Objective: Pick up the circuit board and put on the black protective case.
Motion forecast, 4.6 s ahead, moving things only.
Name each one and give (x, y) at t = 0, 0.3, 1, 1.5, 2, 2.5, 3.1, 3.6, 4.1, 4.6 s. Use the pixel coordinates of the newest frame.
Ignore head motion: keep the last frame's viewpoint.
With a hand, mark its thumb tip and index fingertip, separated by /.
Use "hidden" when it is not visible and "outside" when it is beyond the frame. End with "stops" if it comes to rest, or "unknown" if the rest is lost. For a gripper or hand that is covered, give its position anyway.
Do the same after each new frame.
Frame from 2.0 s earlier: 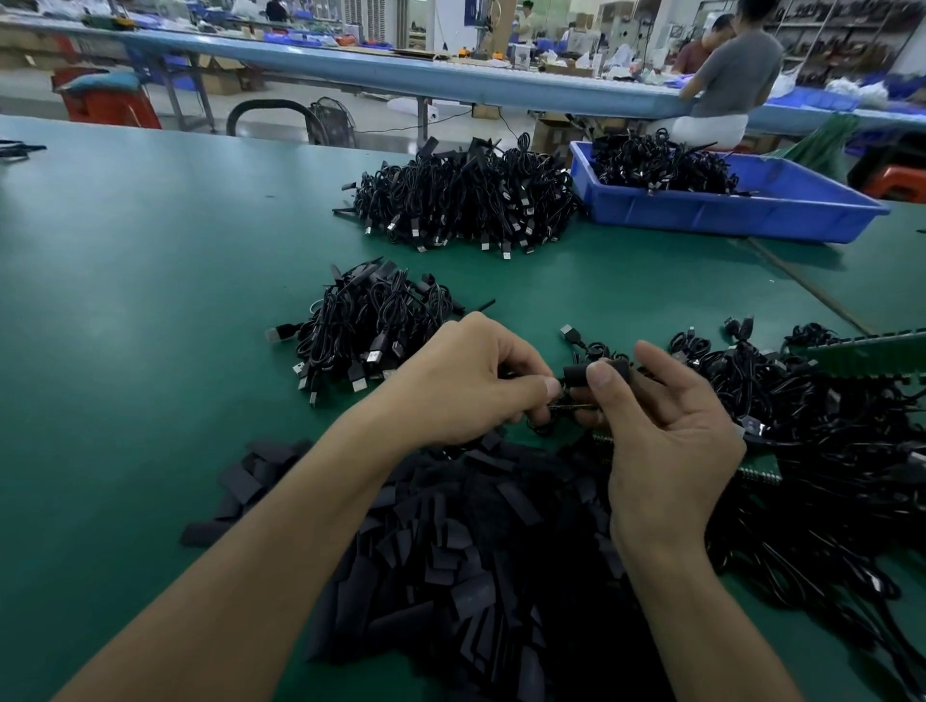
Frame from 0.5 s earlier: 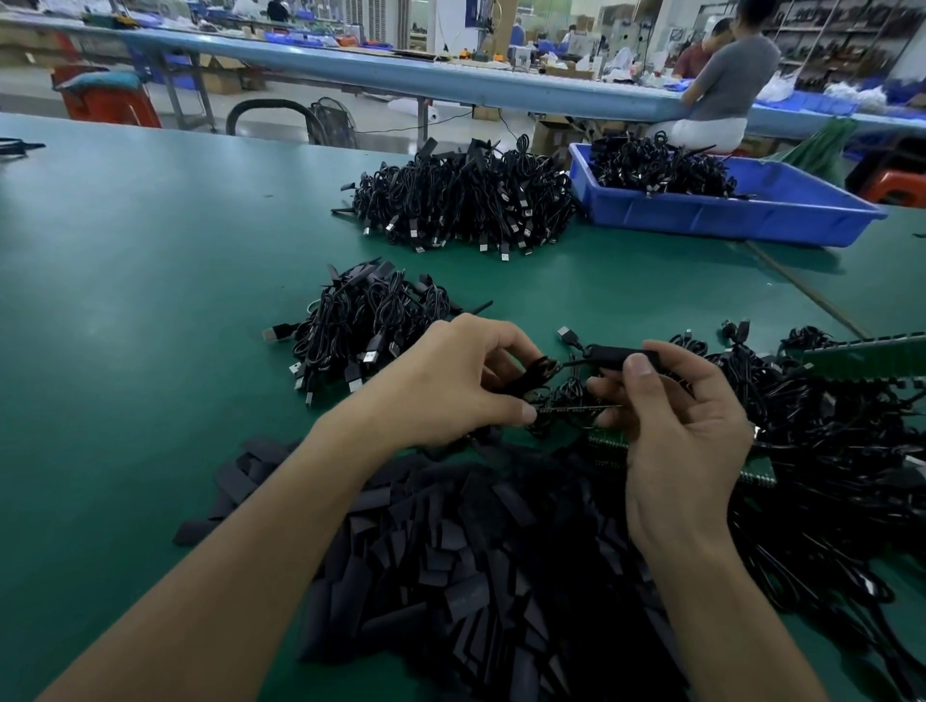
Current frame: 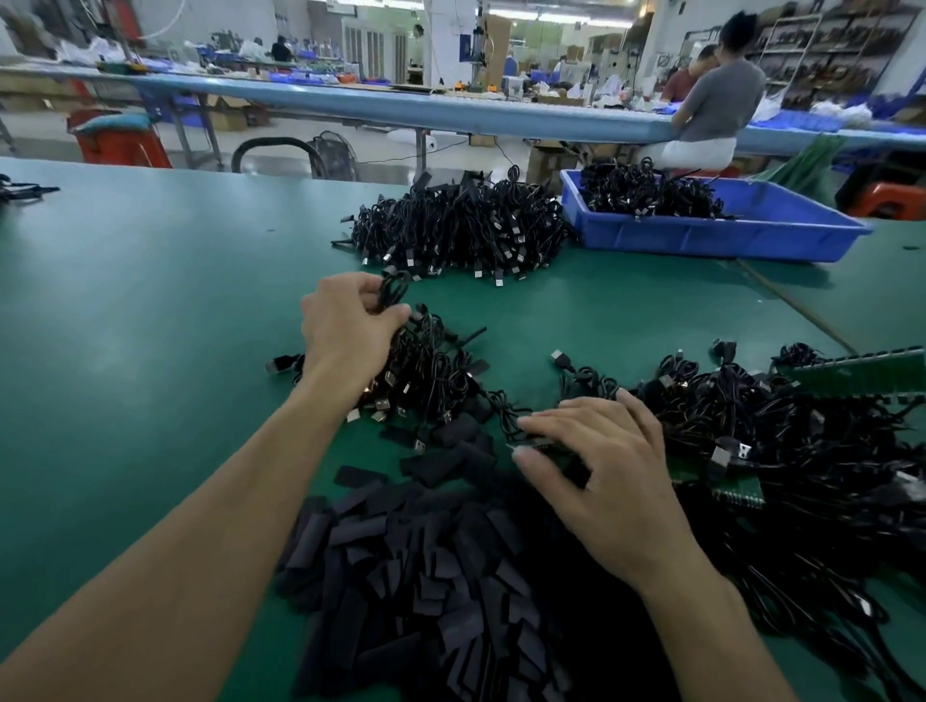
black USB cable with small circuit board: (391, 292) (382, 311) hidden hidden hidden hidden hidden hidden hidden hidden
green circuit board strip with cables: (538, 440) (541, 435) (542, 430) (538, 430) (537, 423) (529, 417) hidden hidden hidden (547, 497)
black USB cable with small circuit board: hidden hidden (531, 441) (526, 441) (525, 435) (491, 393) (454, 354) (461, 373) (478, 383) (494, 395)
left hand: (410, 305)/(393, 283) (403, 312)/(380, 292) (533, 434)/(528, 426) (529, 441)/(528, 438) (530, 436)/(529, 437) (489, 339)/(495, 338) (457, 299)/(468, 288) (451, 352)/(455, 332) (478, 378)/(480, 370) (494, 393)/(491, 385)
right hand: (519, 452)/(515, 432) (554, 441)/(535, 432) (542, 426)/(548, 426) (539, 421)/(541, 438) (537, 415)/(539, 437) (522, 421)/(524, 413) (488, 392)/(495, 398) (472, 448)/(503, 438) (518, 418)/(521, 400) (528, 415)/(529, 385)

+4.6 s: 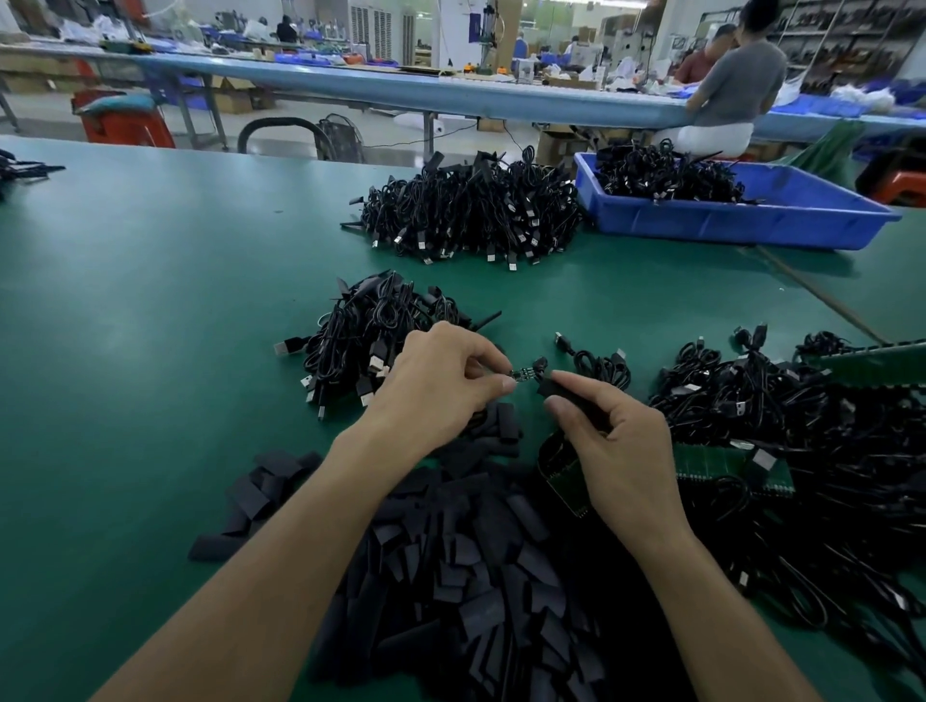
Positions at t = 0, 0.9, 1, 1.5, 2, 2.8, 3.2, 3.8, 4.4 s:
black USB cable with small circuit board: (512, 379) (515, 400) (515, 402) (513, 426) (505, 422) (507, 423) (502, 429) (496, 439) (522, 437)
black protective sleeve: (558, 394) (564, 403) (564, 406) (562, 423) (572, 407) (568, 414) (565, 410) (563, 401) (572, 376)
left hand: (513, 377)/(510, 369) (518, 394)/(524, 391) (517, 397)/(523, 394) (530, 420)/(516, 404) (528, 390)/(523, 410) (524, 395)/(521, 424) (522, 399)/(520, 428) (527, 403)/(526, 429) (542, 392)/(544, 422)
right hand: (548, 401)/(549, 369) (548, 404)/(543, 375) (544, 409)/(539, 379) (533, 426)/(523, 398) (557, 406)/(549, 389) (551, 410)/(544, 391) (549, 411)/(544, 389) (556, 402)/(580, 365) (573, 391)/(594, 350)

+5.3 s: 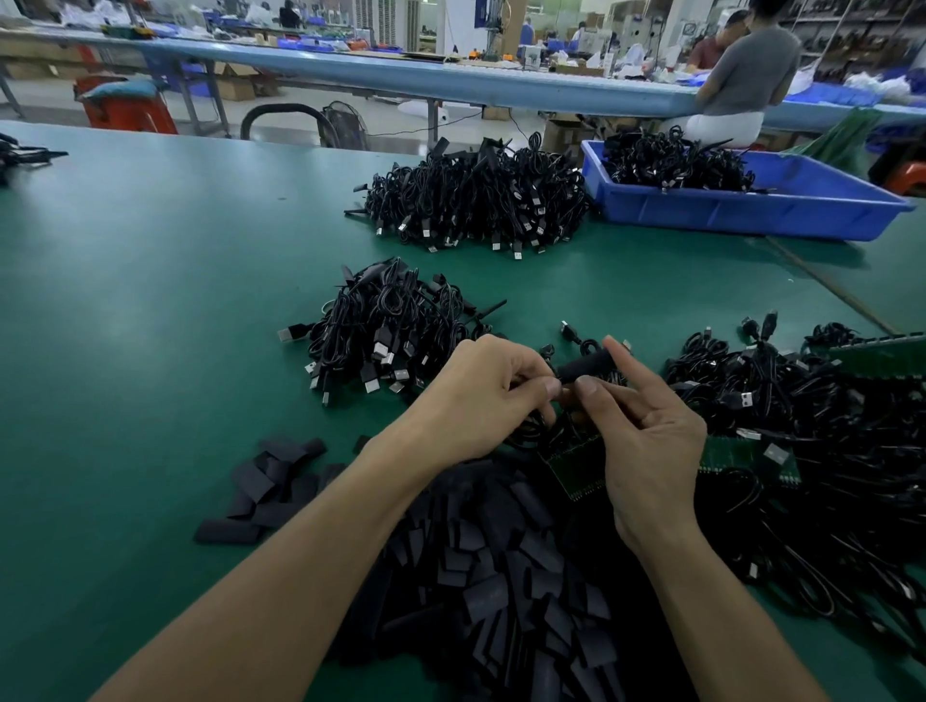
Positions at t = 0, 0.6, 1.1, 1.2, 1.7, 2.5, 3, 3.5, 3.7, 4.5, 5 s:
green circuit board strip with cables: (579, 469) (579, 469) (581, 458) (579, 455) (588, 409) (576, 394) (581, 384) (601, 380) (578, 403) hidden hidden
black USB cable with small circuit board: (532, 423) (528, 384) (413, 275) (418, 279) hidden hidden hidden hidden hidden hidden hidden
black protective sleeve: (583, 366) (604, 364) hidden hidden hidden hidden hidden hidden hidden hidden hidden
black USB cable with small circuit board: hidden hidden hidden hidden hidden (559, 411) (563, 403) (523, 364) (473, 326) (493, 361) (498, 356)
left hand: (553, 380)/(555, 411) (517, 399)/(525, 362) (422, 289)/(416, 270) (429, 299)/(416, 276) (586, 396)/(578, 388) (567, 402)/(558, 400) (571, 388)/(569, 397) (520, 276)/(524, 281) (471, 240)/(486, 245) (483, 358)/(491, 361) (495, 337)/(503, 339)
right hand: (579, 374)/(613, 327) (604, 368)/(621, 349) (560, 494)/(528, 446) (560, 482)/(529, 436) (572, 391)/(584, 398) (566, 400)/(569, 397) (571, 392)/(574, 399) (587, 378)/(599, 380) (557, 411)/(572, 409) (479, 448)/(479, 433) (476, 446)/(467, 429)

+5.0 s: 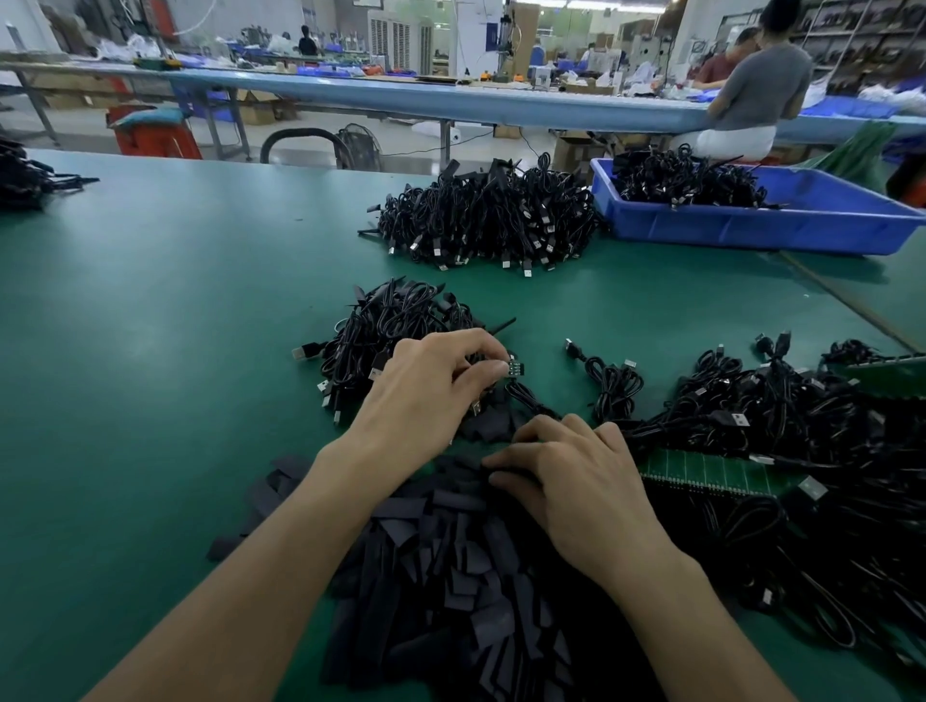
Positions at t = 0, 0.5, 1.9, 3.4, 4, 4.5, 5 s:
black USB cable with small circuit board: (506, 376) (504, 373) (523, 411) (523, 419) (521, 427) (514, 445) (525, 443)
black protective sleeve: hidden hidden (576, 412) (567, 416) (568, 417) (571, 411) (568, 392)
left hand: (503, 357)/(512, 359) (487, 359)/(507, 353) (517, 391)/(531, 401) (532, 395)/(511, 424) (526, 407)/(517, 436) (527, 413)/(528, 440) (536, 400)/(541, 432)
right hand: (485, 466)/(476, 448) (493, 464)/(470, 425) (566, 406)/(558, 392) (556, 417)/(557, 399) (558, 417)/(554, 406) (563, 407)/(589, 378) (570, 406)/(593, 366)

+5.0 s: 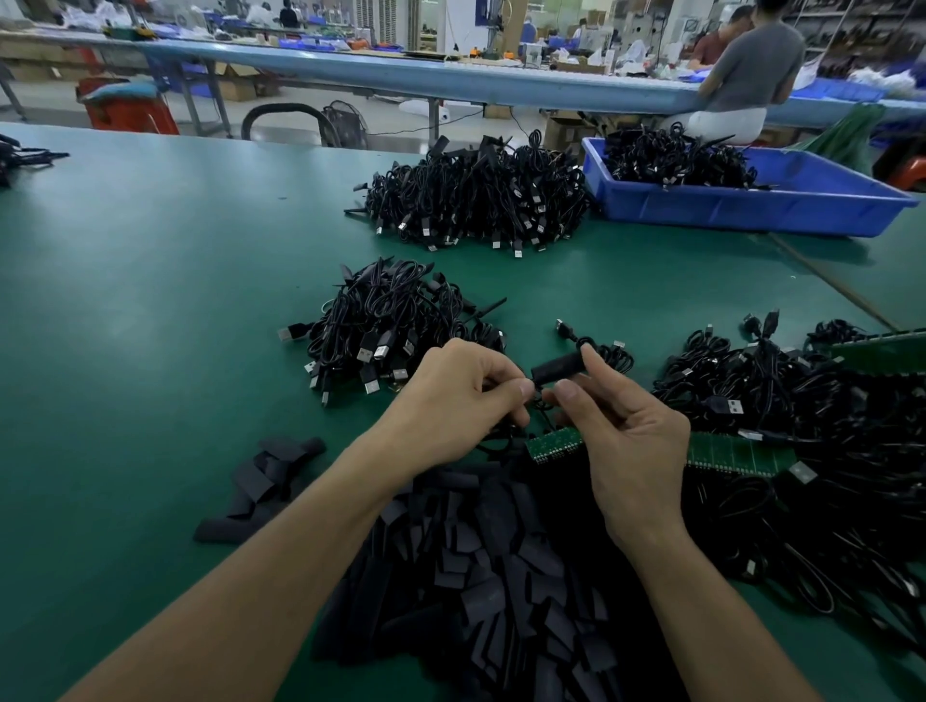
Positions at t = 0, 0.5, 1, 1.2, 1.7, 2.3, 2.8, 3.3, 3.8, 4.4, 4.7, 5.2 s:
green circuit board strip with cables: (556, 443) (556, 443) (556, 443) (556, 443) (570, 421) (600, 389) (592, 404) (592, 383) (619, 329) (589, 362) (574, 382) (598, 395)
black USB cable with small circuit board: (515, 420) (527, 420) (523, 411) (497, 335) (429, 284) (451, 302) (451, 302) (451, 302) hidden hidden hidden hidden
black protective sleeve: (558, 369) (567, 367) (585, 367) (568, 352) (526, 314) (477, 269) stops
black USB cable with small circuit board: hidden hidden hidden hidden hidden (564, 400) (558, 416) (559, 392) (565, 351) (473, 318) (428, 252) (489, 305)
left hand: (526, 378)/(531, 409) (539, 384)/(539, 419) (506, 434)/(512, 410) (487, 358)/(482, 338) (433, 291)/(416, 272) (578, 388)/(563, 382) (564, 415)/(553, 410) (571, 387)/(558, 388) (539, 323)/(535, 328) (440, 240)/(444, 247) (455, 203)/(465, 209) (488, 296)/(492, 269)
right hand: (560, 383)/(583, 343) (565, 379)/(589, 340) (588, 372)/(614, 343) (545, 401)/(547, 358) (560, 429)/(547, 415) (571, 393)/(581, 392) (565, 412)/(568, 420) (565, 393)/(576, 382) (618, 327)/(630, 333) (602, 372)/(594, 365) (564, 382)/(543, 363) (479, 413)/(479, 390)

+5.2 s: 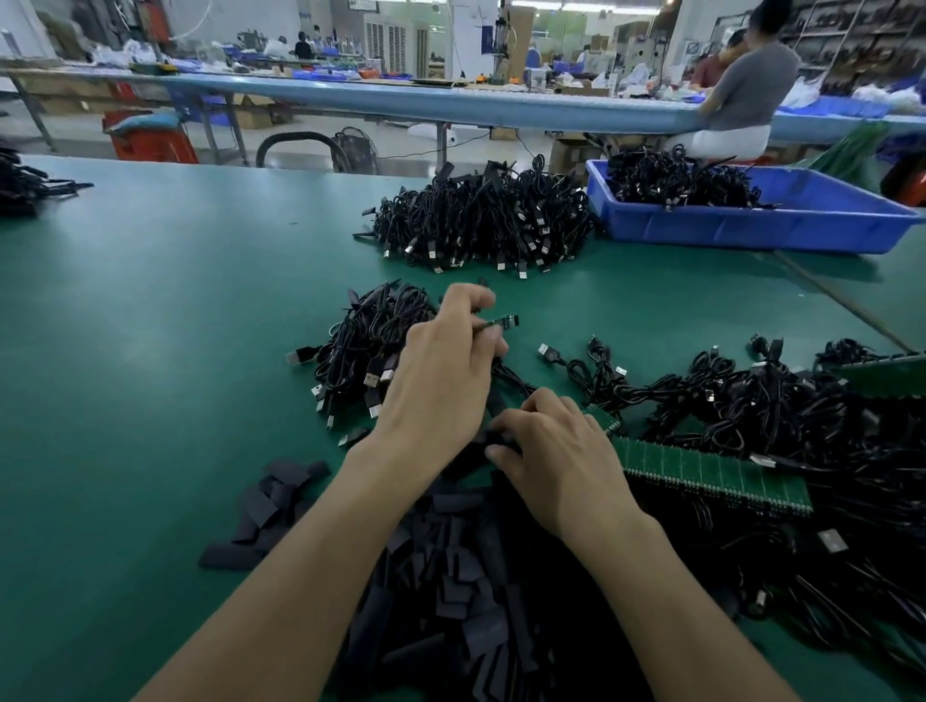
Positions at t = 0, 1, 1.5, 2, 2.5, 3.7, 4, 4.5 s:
black USB cable with small circuit board: (492, 330) (507, 402) (517, 402) (520, 408) (523, 428) (528, 421) (525, 431) (528, 429)
black protective sleeve: (496, 437) (585, 409) (585, 416) (586, 417) (570, 433) (577, 425) (575, 431) (576, 396)
left hand: (490, 321)/(494, 295) (512, 371)/(518, 397) (513, 369)/(524, 396) (524, 376)/(536, 399) (536, 399)/(524, 408) (538, 419)/(522, 430) (539, 425)/(531, 435) (543, 417)/(541, 430)
right hand: (483, 437)/(483, 413) (566, 405)/(563, 378) (555, 412)/(558, 392) (556, 411)/(561, 387) (541, 436)/(538, 407) (557, 423)/(552, 406) (550, 426)/(547, 404) (581, 400)/(594, 375)

